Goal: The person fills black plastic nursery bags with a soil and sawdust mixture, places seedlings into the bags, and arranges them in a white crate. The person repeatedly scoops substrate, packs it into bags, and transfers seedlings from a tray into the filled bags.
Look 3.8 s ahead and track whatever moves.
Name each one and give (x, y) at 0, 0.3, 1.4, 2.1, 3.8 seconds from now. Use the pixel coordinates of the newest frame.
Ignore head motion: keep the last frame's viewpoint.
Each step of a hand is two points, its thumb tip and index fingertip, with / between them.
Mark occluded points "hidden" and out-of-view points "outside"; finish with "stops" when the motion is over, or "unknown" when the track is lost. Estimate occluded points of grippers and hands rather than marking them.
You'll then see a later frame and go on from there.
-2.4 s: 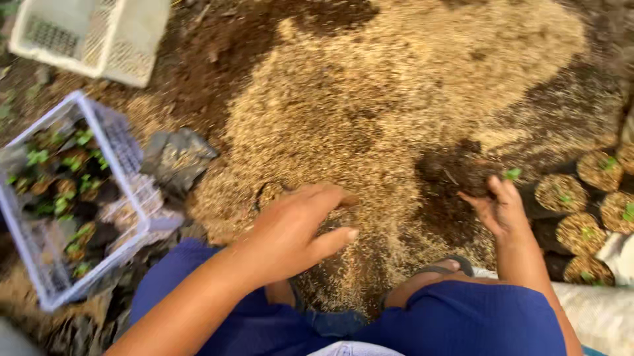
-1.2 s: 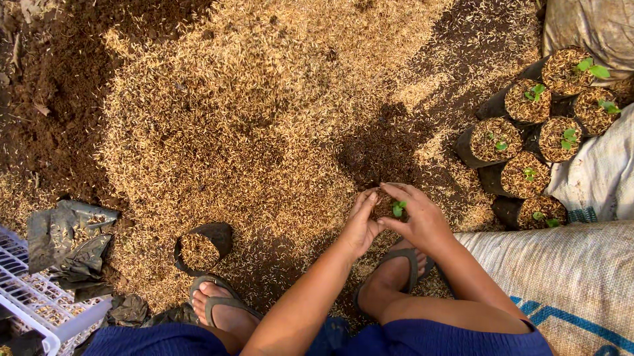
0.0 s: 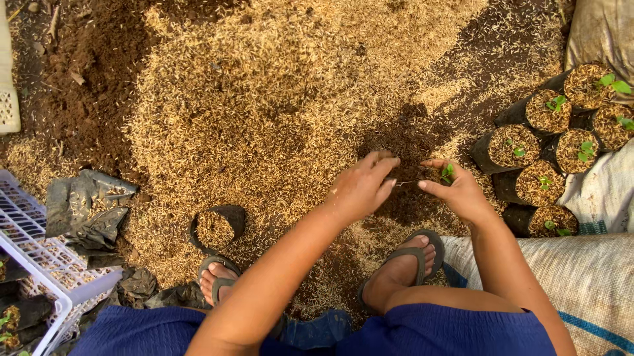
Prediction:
small green seedling with root ball: (442, 175) (456, 153) (217, 208) (222, 221) (213, 212)
black plastic nursery bag: (217, 227) (219, 224) (226, 213) stops
left hand: (394, 185)/(393, 161) (294, 176)/(288, 156) (227, 231)/(224, 222) (228, 232)/(216, 215) (138, 135)/(126, 104)
right hand: (421, 184)/(425, 166) (435, 173)/(439, 148) (217, 226)/(214, 208) (234, 230)/(219, 206) (287, 142)/(256, 95)

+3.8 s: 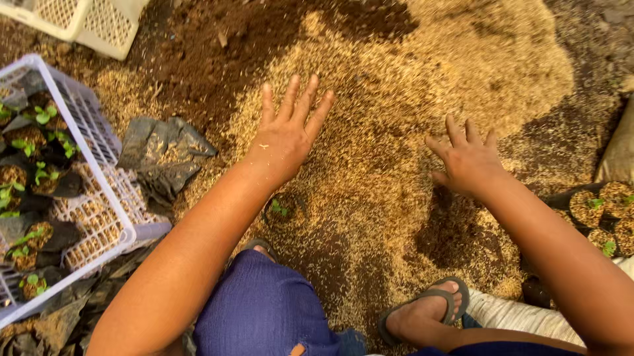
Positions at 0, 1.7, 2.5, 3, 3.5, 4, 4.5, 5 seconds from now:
black plastic nursery bag: (280, 208) (280, 208) (280, 208) (280, 208) (299, 205) (303, 208) stops
handful of dark soil: hidden hidden outside (380, 235) (305, 214) (336, 206) (324, 196) (324, 196)
right hand: (423, 166)/(422, 123) outside outside (374, 244)/(366, 232) (315, 225)/(298, 219) (325, 211)/(325, 205) (320, 202)/(320, 191) (317, 198)/(315, 191)

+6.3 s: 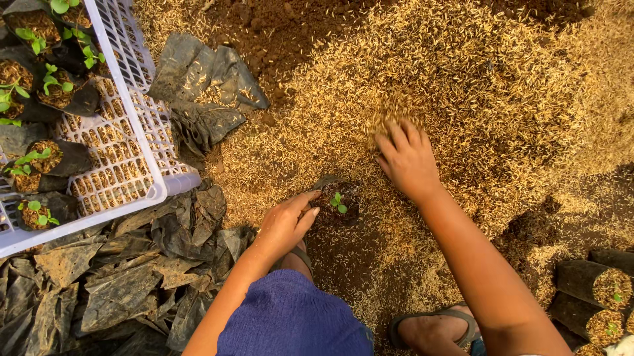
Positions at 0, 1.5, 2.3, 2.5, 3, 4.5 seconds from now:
left hand: (316, 211)/(317, 193) (318, 202)/(323, 184) (332, 185)/(331, 176) (319, 175)/(322, 167) (319, 201)/(316, 184) (331, 201)/(323, 179)
right hand: (377, 158)/(377, 133) (355, 206)/(355, 197) (345, 201)/(346, 193) (359, 201)/(359, 190) (351, 206)/(357, 180) (392, 181)/(395, 171)

